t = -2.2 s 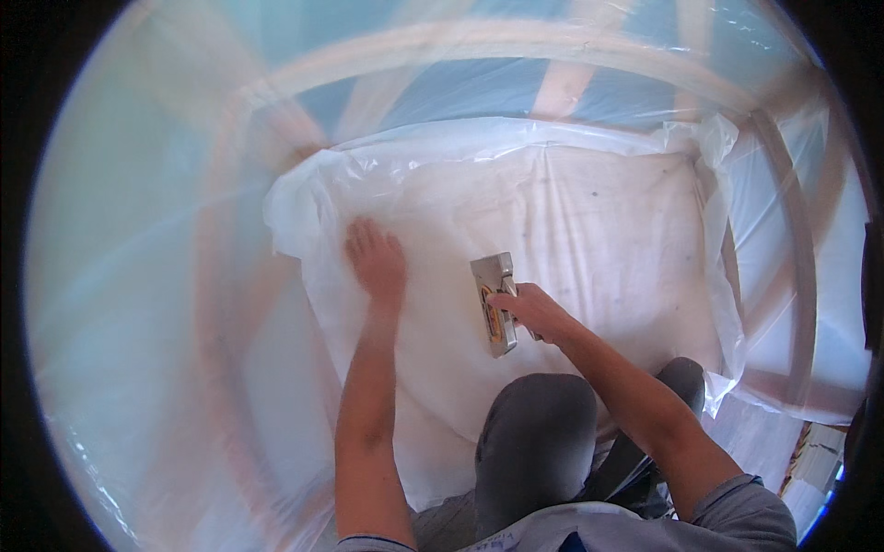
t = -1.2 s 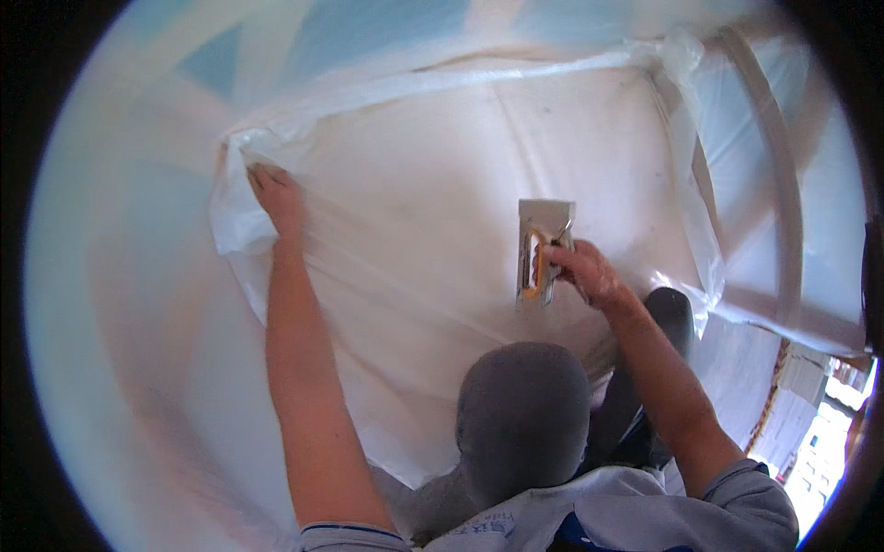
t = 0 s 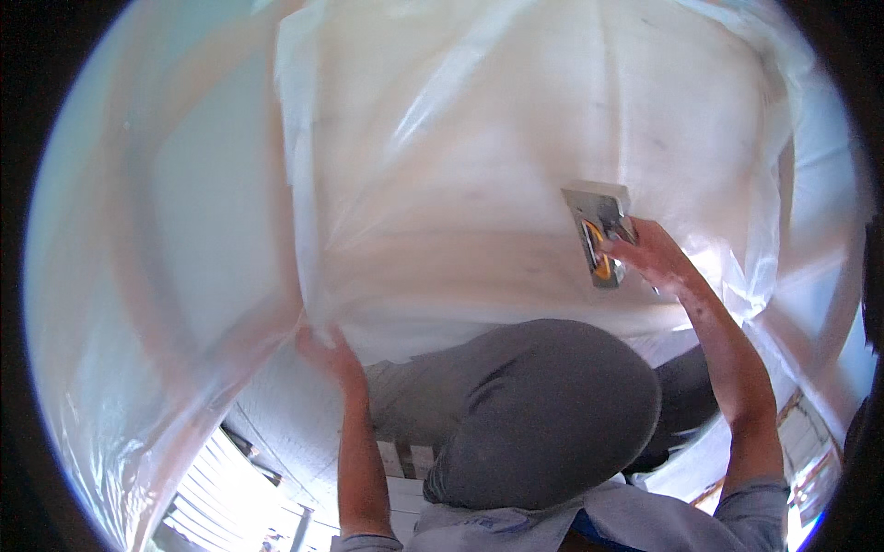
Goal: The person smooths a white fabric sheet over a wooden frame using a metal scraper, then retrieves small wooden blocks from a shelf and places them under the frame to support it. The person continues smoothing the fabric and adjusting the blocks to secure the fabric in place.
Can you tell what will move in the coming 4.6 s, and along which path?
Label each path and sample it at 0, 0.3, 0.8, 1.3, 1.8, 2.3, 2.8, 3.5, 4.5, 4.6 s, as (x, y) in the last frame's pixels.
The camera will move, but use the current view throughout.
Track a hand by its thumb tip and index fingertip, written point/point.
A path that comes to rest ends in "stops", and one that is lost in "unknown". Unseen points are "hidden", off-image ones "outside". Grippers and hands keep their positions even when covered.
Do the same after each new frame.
metal staple gun: (601, 232) (623, 189) (555, 255) (463, 281) (436, 294) (391, 300) (364, 306) (411, 242) (596, 208) (595, 210)
white plastic liner sheet: (518, 152) (545, 161) (559, 157) (554, 158) (560, 160) (551, 160) (547, 163) (569, 131) (558, 119) (557, 121)
left hand: (330, 327)/(302, 324) (326, 337)/(344, 315) (357, 326)/(358, 315) (344, 328)/(339, 321) (363, 312)/(343, 313) (361, 307)/(351, 306) (362, 310)/(357, 305) (368, 292)/(347, 282) outside outside
right hand: (599, 242)/(606, 244) (625, 202)/(623, 204) (560, 270)/(564, 263) (470, 297)/(489, 292) (441, 314)/(462, 308) (412, 316)/(422, 307) (386, 318)/(389, 313) (418, 260)/(431, 252) (592, 217)/(592, 218) (591, 220)/(592, 223)

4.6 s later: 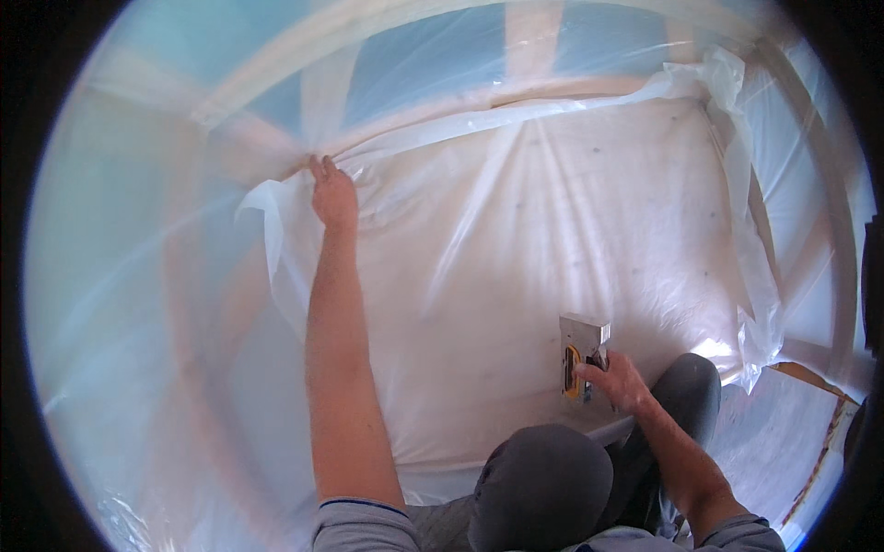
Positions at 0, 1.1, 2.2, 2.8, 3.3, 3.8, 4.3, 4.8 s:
metal staple gun: (583, 355) (579, 357) (580, 360) (494, 267) (302, 185) (302, 181) (653, 391) (677, 465)
white plastic liner sheet: (532, 269) (530, 281) (521, 285) (490, 292) (486, 308) (496, 237) (542, 261) (622, 267)
left hand: (336, 169)/(329, 166) (313, 166)/(315, 175) (316, 193)/(302, 180) (289, 198)/(277, 183) (300, 205)/(291, 190) (319, 191)/(309, 180) (323, 193)/(308, 184) (561, 323)/(566, 283)
right hand: (579, 369)/(584, 365) (577, 369)/(579, 367) (579, 371)/(581, 367) (494, 277)/(510, 283) (311, 199)/(323, 197) (311, 192)/(327, 197) (645, 396)/(650, 406) (674, 493)/(674, 485)

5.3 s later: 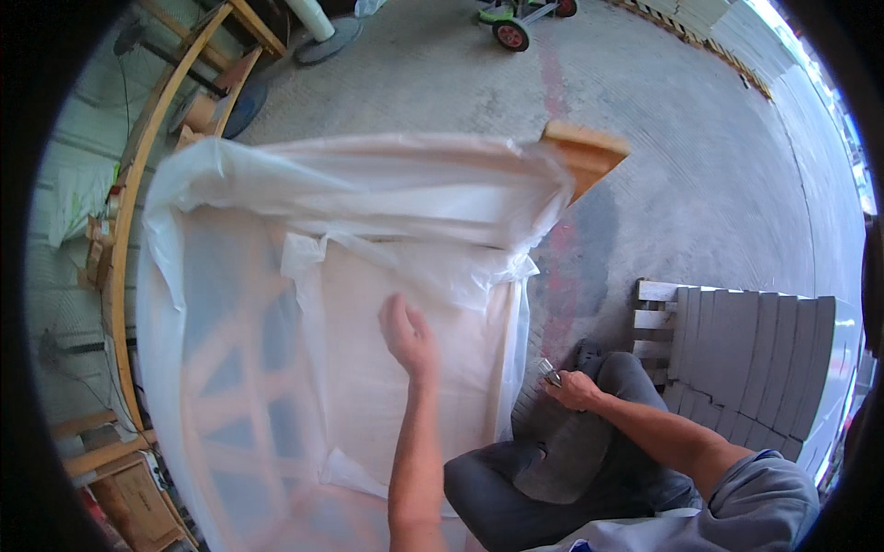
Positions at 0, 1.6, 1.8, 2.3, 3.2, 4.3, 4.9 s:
metal staple gun: (551, 374) (537, 67) (471, 43) (261, 69) (348, 299) (429, 250) (438, 265)
white plastic liner sheet: (401, 359) (401, 359) (401, 359) (401, 359) (403, 371) (407, 335) (413, 341)
left hand: (415, 316)/(400, 305) (458, 139)/(457, 146) (466, 155)/(466, 159) (462, 148)/(461, 160) (488, 299)/(493, 312) (503, 247)/(523, 254) (535, 219)/(536, 221)
right hand: (546, 390)/(561, 385) (543, 67)/(554, 79) (481, 40)/(488, 51) (259, 49)/(288, 67) (347, 288)/(339, 283) (410, 241)/(412, 240) (428, 257)/(429, 260)

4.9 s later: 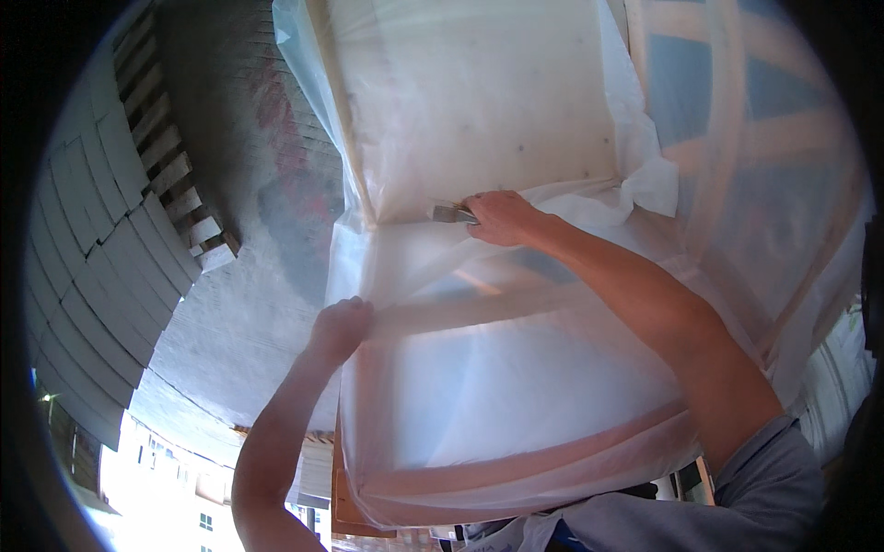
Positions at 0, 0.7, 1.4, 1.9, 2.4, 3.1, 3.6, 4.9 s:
metal staple gun: (460, 215) (430, 277) (411, 306) (620, 152) (595, 188) (584, 262) (579, 278) (570, 292)
white plastic liner sheet: (470, 110) (449, 126) (440, 113) (460, 77) (489, 90) (515, 105) (506, 117) (515, 109)
left hand: (364, 321)/(362, 320) (361, 340)/(365, 326) (357, 325)/(358, 312) (442, 239)/(425, 214) (514, 278)/(513, 270) (533, 312)/(537, 298) (531, 316)/(535, 303) (514, 322)/(509, 305)
right hand: (477, 228)/(475, 217) (431, 288)/(449, 275) (384, 310)/(420, 302) (607, 148)/(618, 163) (591, 201)/(610, 209) (567, 265)/(577, 264) (558, 284)/(575, 278) (548, 296)/(565, 297)

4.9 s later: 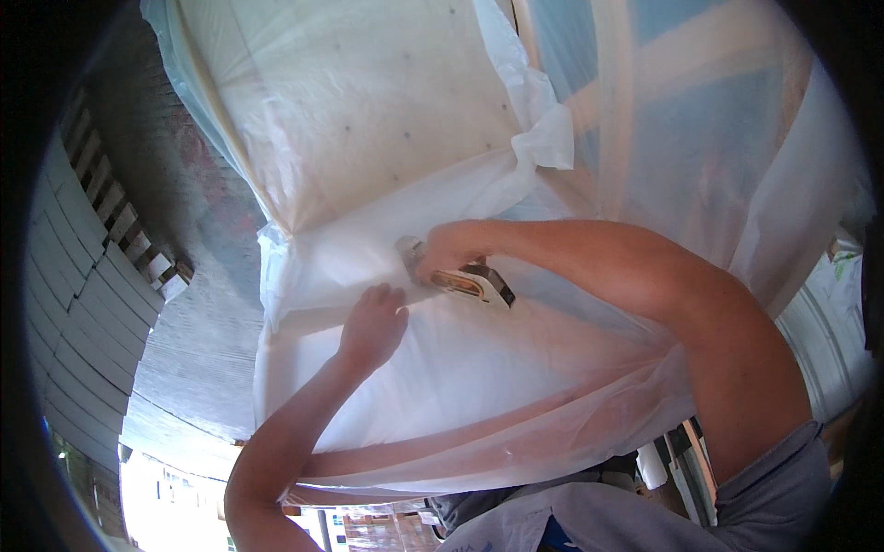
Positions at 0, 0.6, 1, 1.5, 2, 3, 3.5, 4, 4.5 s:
metal staple gun: (453, 275) (553, 80) (537, 127) (555, 175) (567, 175) (588, 206) (587, 195) (589, 194) (585, 204)
white plastic liner sheet: (352, 110) (352, 76) (358, 80) (373, 96) (364, 107) (368, 110) (360, 109) (333, 37) (333, 37)
left hand: (403, 311)/(400, 295) (468, 192)/(453, 181) (525, 206)/(517, 197) (553, 223)/(563, 211) (558, 218)/(567, 203) (562, 226)/(566, 215) (506, 209)/(504, 201) (443, 349)/(438, 320) (375, 459)/(359, 432)
right hand: (425, 283)/(452, 280) (531, 76)/(554, 97) (523, 126)/(545, 138) (532, 167)/(542, 167) (552, 168)/(557, 168) (576, 198)/(584, 202) (565, 184)/(570, 186) (564, 177)/(582, 179) (571, 190)/(573, 190)

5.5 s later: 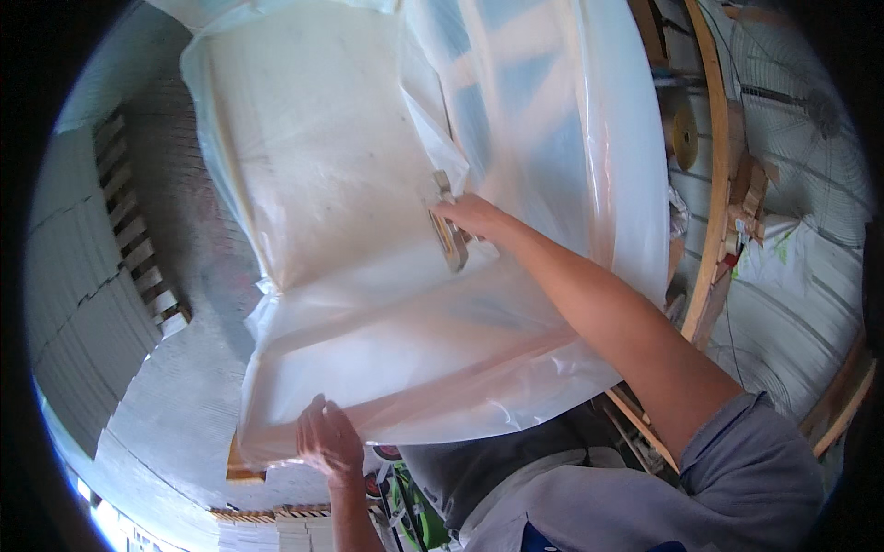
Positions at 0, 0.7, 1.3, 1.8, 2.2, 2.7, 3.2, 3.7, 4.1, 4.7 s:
metal staple gun: (447, 222) (561, 405) (719, 312) (789, 239) (798, 154) (772, 63) hidden hidden hidden hidden
left hand: (328, 406)/(322, 400) (434, 442)/(428, 413) (707, 366)/(726, 342) (788, 303)/(805, 288) (806, 272)/(829, 254) unknown
right hand: (436, 209)/(449, 225) (589, 391)/(553, 396) (717, 293)/(705, 293) (772, 212)/(775, 211) (800, 138)/(803, 133) (778, 63)/(772, 47) unknown

